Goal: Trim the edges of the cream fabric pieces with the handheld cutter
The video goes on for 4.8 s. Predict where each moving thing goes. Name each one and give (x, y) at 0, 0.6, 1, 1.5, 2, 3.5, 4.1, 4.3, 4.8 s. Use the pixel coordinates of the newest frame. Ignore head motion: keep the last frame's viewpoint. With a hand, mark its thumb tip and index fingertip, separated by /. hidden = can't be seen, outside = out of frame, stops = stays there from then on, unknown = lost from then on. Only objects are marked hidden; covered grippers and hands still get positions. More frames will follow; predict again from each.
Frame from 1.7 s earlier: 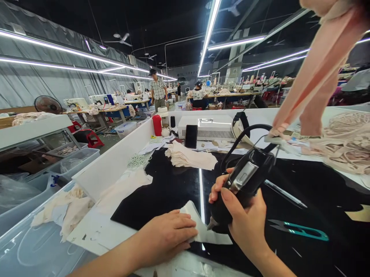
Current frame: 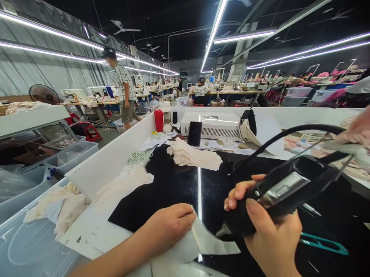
black handheld cutter: (276, 194) (236, 171) (233, 171) (241, 175) (238, 174) (239, 182) (243, 185) (271, 189) (295, 210)
cream fabric piece: (186, 246) (188, 245) (188, 246) (189, 246) (189, 248) (190, 246) (189, 247) (191, 246) (185, 231)
left hand: (192, 222)/(197, 220) (192, 220)/(197, 219) (190, 221)/(197, 220) (190, 222)/(198, 223) (190, 223)/(198, 224) (197, 234)/(200, 234) (193, 234)/(201, 235) (196, 238)/(201, 235) (211, 255)/(214, 250)
right hand: (242, 193)/(253, 182) (211, 172)/(223, 164) (208, 174)/(221, 167) (214, 175)/(226, 166) (211, 177)/(223, 170) (213, 184)/(226, 176) (217, 186)/(230, 177) (235, 188)/(247, 178) (257, 210)/(267, 195)

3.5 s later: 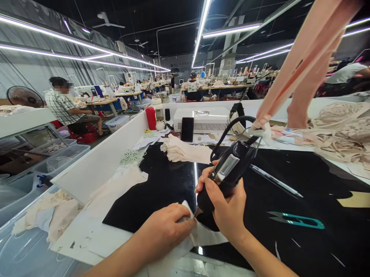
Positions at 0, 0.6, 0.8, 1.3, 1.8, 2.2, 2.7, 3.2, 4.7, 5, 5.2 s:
black handheld cutter: (228, 173) (231, 175) (254, 176) (271, 193) (275, 193) (250, 186) (244, 181) (241, 179) (305, 169) stops
cream fabric piece: (186, 239) (185, 240) (188, 239) (183, 225) (184, 224) (184, 222) (181, 222) (182, 222) (185, 213) (184, 187) (188, 167)
left hand: (192, 227)/(195, 226) (188, 227)/(196, 227) (191, 230)/(196, 227) (206, 244)/(208, 239) (206, 247)/(209, 238) (206, 248)/(208, 238) (204, 248)/(210, 236) (203, 251)/(210, 237) (186, 177)/(188, 169) (174, 158)/(176, 155) (174, 144)/(176, 142)
right hand: (203, 177)/(215, 169) (207, 179)/(219, 169) (223, 179)/(234, 168) (243, 198)/(252, 183) (243, 197)/(253, 184) (221, 190)/(237, 178) (215, 186)/(229, 175) (210, 182)/(224, 172) (193, 201)/(197, 196) (187, 178)/(187, 171) (191, 163)/(191, 158)

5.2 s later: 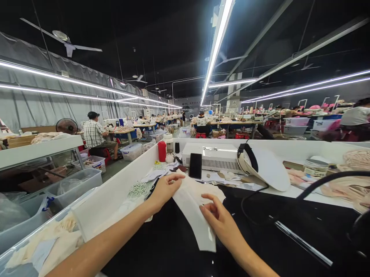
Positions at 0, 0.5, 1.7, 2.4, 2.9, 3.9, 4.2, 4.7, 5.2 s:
cream fabric piece: (195, 209) (200, 186) (197, 189) stops
cream fabric piece: (121, 215) (121, 215) (127, 223) (126, 225) (132, 216) (162, 255) (180, 266) (179, 264) (167, 270)
left hand: (183, 181)/(185, 178) (187, 169)/(185, 167) (136, 209)/(135, 204) (146, 213)/(144, 209) (139, 189)/(138, 192) (170, 232)/(171, 239) outside outside outside
right hand: (200, 205)/(200, 198) (212, 176)/(214, 175) (200, 219)/(196, 218) (186, 239)/(183, 245) (169, 241)/(170, 221) (171, 261)/(172, 270) (198, 242)/(184, 241) (208, 236)/(192, 233) (204, 248)/(192, 251)

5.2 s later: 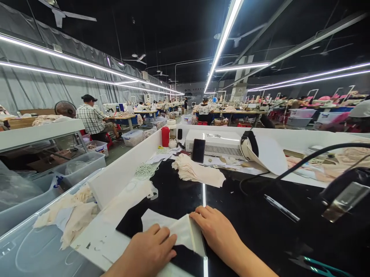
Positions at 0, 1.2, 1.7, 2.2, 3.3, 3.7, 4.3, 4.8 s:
black handheld cutter: (344, 202) (344, 202) (344, 202) (320, 197) (269, 206) (269, 207) (271, 206) (276, 209)
cream fabric piece: (173, 231) (180, 230) (179, 230) (181, 229) (184, 226) stops
left hand: (173, 247)/(173, 241) (178, 240)/(189, 224) (191, 260)/(203, 241) (202, 269)/(208, 244) (212, 255)/(210, 266) (214, 256)/(215, 263) (215, 261)/(212, 265) (210, 253)/(212, 264)
right hand: (203, 218)/(193, 220) (200, 245)/(193, 254) unknown

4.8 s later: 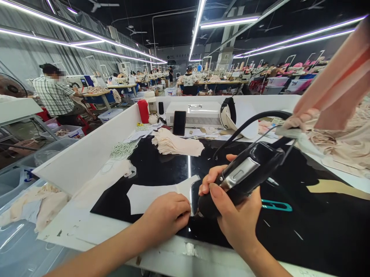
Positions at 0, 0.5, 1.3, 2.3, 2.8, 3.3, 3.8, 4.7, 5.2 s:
black handheld cutter: hidden (232, 175) (231, 176) (225, 175) (226, 176) (225, 176) (229, 173) (227, 176) (224, 177)
left hand: (187, 212)/(188, 219) (187, 213)/(190, 218) (189, 210)/(192, 215) (189, 224)/(191, 215) (187, 223)/(189, 216) (186, 223)/(190, 216) (184, 222)/(189, 216) (184, 222)/(190, 216) (184, 220)/(191, 212)
right hand: (207, 179)/(227, 161) (203, 178)/(220, 168) (204, 180)/(222, 171) (204, 180)/(226, 160) (204, 180)/(226, 160) (204, 178)/(224, 163) (206, 175)/(226, 161) (203, 176)/(222, 162) (202, 177)/(220, 164)

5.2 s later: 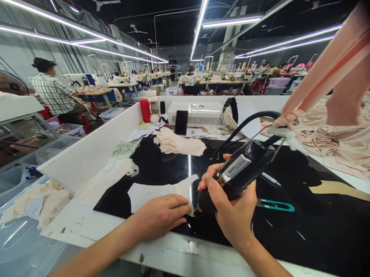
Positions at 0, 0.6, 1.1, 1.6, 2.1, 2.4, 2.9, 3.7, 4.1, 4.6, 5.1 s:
black handheld cutter: (235, 175) (261, 162) (251, 157) (253, 157) (254, 158) (254, 158) (250, 160) (257, 168) (265, 173) (262, 168) (263, 168)
cream fabric piece: (164, 194) (164, 207) (157, 204) (154, 203) (154, 204) (153, 203) (154, 203) (155, 204) (158, 206) stops
left hand: (186, 219)/(193, 211) (184, 246)/(190, 241) (204, 218)/(206, 210) (199, 215)/(203, 206) (199, 213)/(202, 207) (199, 213)/(202, 208) (198, 213)/(202, 207) (196, 216)/(199, 212) (193, 220)/(197, 216) stops
right hand: (205, 176)/(224, 164) (222, 164)/(242, 159) (220, 160)/(237, 158) (220, 160)/(236, 158) (220, 160)/(237, 159) (220, 161)/(237, 159) (218, 163)/(236, 160) (221, 168)/(241, 164) (227, 174)/(250, 160) (227, 168)/(250, 156) (228, 169)/(249, 157)

